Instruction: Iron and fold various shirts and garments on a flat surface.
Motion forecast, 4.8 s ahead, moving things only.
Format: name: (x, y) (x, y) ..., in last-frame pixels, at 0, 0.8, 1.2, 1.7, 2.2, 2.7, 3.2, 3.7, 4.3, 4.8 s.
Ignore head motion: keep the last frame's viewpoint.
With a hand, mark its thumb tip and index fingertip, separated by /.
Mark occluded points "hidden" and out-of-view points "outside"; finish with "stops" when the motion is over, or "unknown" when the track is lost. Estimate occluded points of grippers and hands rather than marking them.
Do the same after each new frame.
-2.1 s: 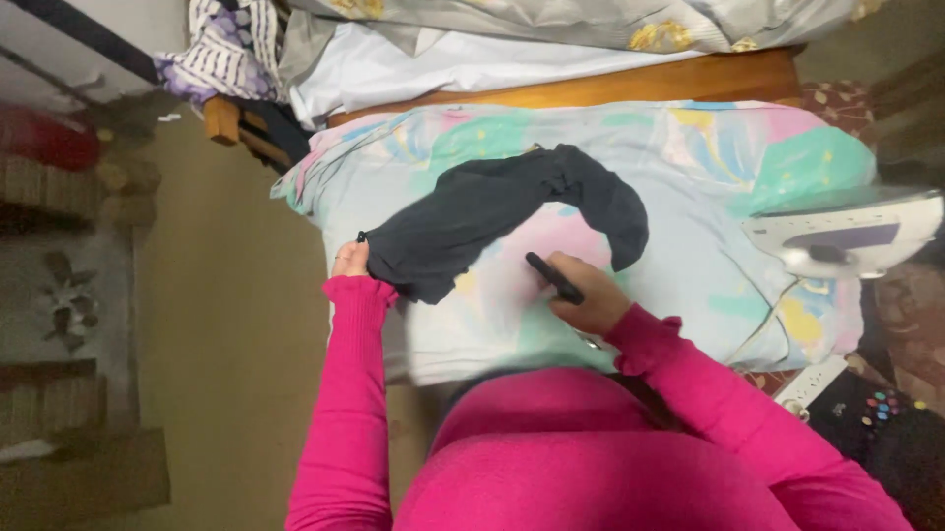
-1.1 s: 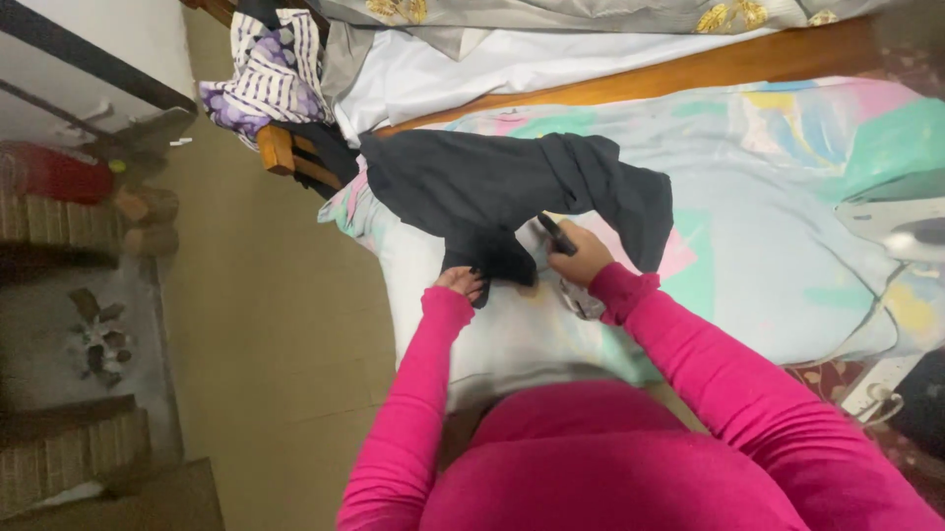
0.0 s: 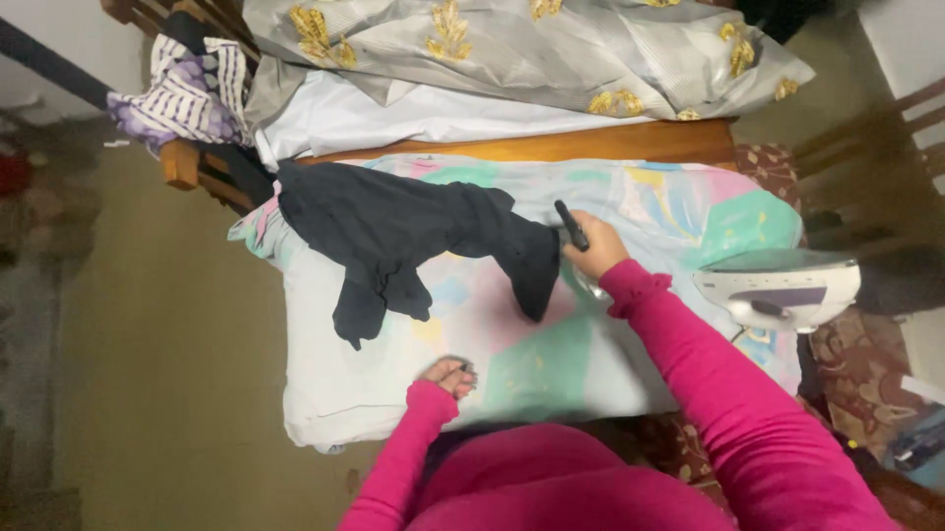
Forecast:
black printed T-shirt: (413, 229) (387, 238) (398, 234) (411, 238) (349, 271) (357, 277) (392, 268) (298, 358) (472, 240) (469, 250)
clear spray bottle with black nozzle: (583, 254) (509, 152) (494, 106) stops
left hand: (459, 369)/(466, 365) (377, 319)/(359, 313) (404, 286)/(397, 265) (453, 356)/(460, 327) (428, 373)/(440, 348) (370, 368)/(344, 364) (417, 339)/(399, 347) (120, 391)/(134, 382) (265, 130)/(267, 123) (380, 370)/(377, 361)
right hand: (565, 248)/(564, 216) (494, 146)/(510, 113) (500, 236)/(512, 207) (486, 231)/(493, 213) (460, 276)/(471, 264) (489, 272)/(488, 263) (546, 267)/(530, 252) (625, 322)/(595, 317) (682, 167)/(680, 161) (607, 354)/(627, 349)

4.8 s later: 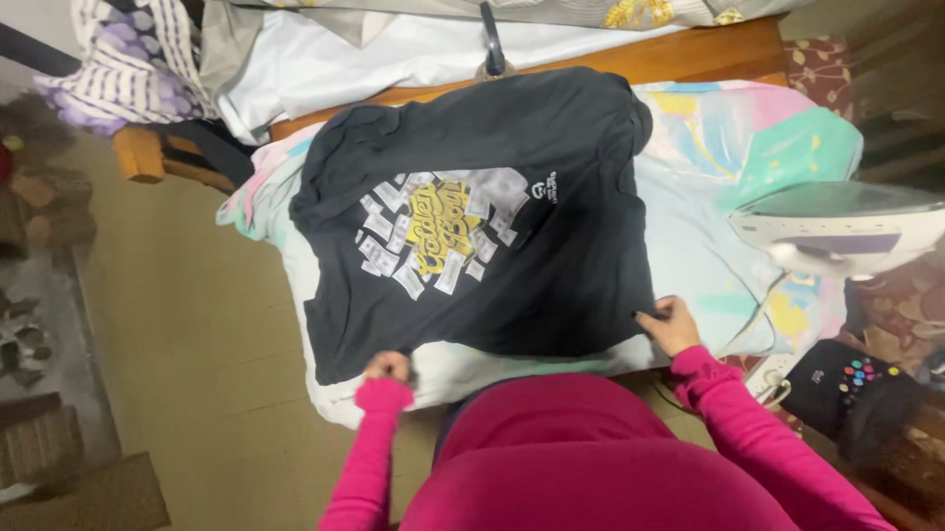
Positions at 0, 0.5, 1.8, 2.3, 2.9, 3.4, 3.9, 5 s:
black printed T-shirt: (480, 229) (500, 203) (472, 251) (420, 182) (446, 229) (482, 214) (474, 203) (486, 242)
left hand: (399, 357)/(393, 346) (464, 311)/(465, 301) (315, 383)/(316, 367) (146, 264)/(169, 271) (275, 313)/(270, 329) (367, 362)/(345, 359) (395, 349)/(377, 342) (340, 410)/(337, 404)
right hand: (638, 314)/(659, 305) (729, 258)/(712, 230) (687, 320)/(678, 316) (733, 140)/(736, 140) (701, 270)/(706, 272) (698, 298)/(695, 298) (655, 298)/(660, 295) (706, 335)/(704, 334)

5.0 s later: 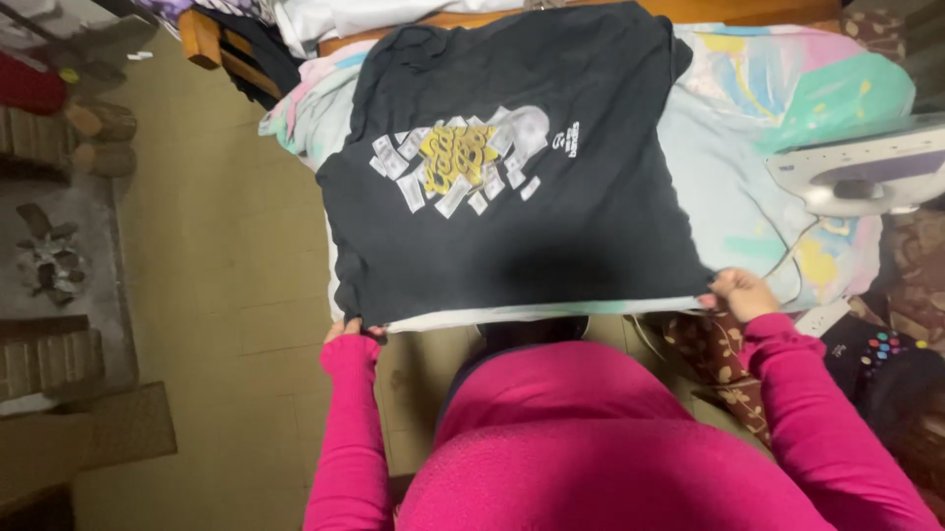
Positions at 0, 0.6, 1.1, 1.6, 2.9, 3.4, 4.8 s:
black printed T-shirt: (509, 170) (512, 180) (543, 199) (556, 192) (539, 148) (536, 157) (543, 165)
left hand: (353, 319)/(351, 316) (337, 311)/(332, 311) (375, 269)/(368, 278) (359, 280)/(355, 271) (422, 236)/(432, 256) (430, 262)/(420, 234) (464, 278)/(458, 272)
right hand: (714, 282)/(713, 281) (710, 255)/(725, 250) (684, 211)/(706, 216) (755, 198)/(773, 190) (546, 250)/(545, 236) (551, 247)/(549, 253) (574, 202)/(579, 214)

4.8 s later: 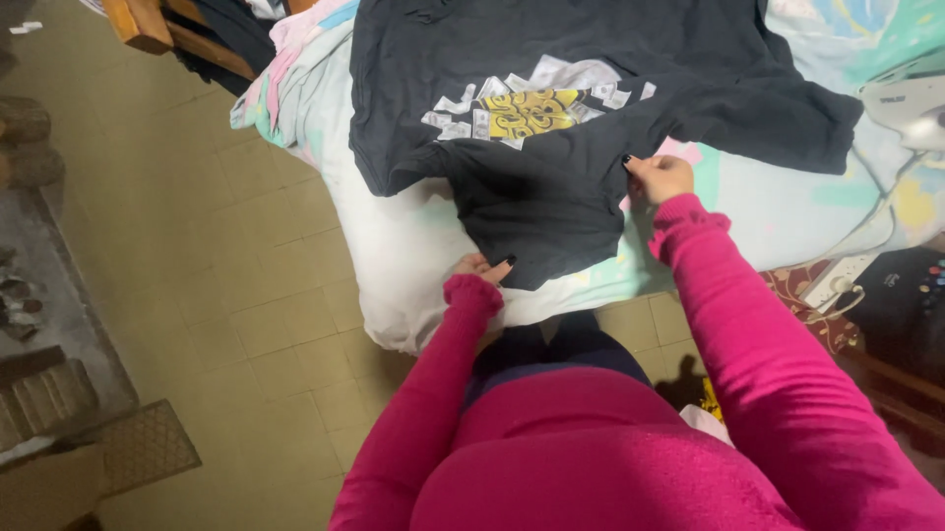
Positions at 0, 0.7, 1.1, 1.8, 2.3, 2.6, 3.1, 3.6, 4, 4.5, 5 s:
black printed T-shirt: (569, 106) (560, 108) (556, 103) (569, 76) (569, 76) (569, 76) (597, 100) (616, 102) (616, 105) (598, 103) (584, 106)
white and purple iron: (908, 108) (908, 108) (908, 108) outside (859, 141) (643, 223) (616, 247) (583, 238) (568, 233) (614, 236) (644, 247)
left hand: (504, 262)/(493, 255) (501, 278)/(491, 272) (495, 289)/(478, 288) (578, 231)/(582, 199) (620, 268)/(625, 237) (478, 245)/(454, 231) (489, 198)/(479, 193) (504, 195)/(485, 187) (504, 195)/(486, 186) (509, 210)/(483, 203) (498, 219)/(476, 215)
right hand: (630, 160)/(636, 173) (608, 228)/(614, 244) (647, 231)/(655, 234) outside (937, 151)/outside (667, 244)/(678, 201) (603, 265)/(618, 233) (559, 252)/(582, 227) (540, 247)/(560, 222) (598, 248)/(618, 224) (636, 256)/(656, 228)

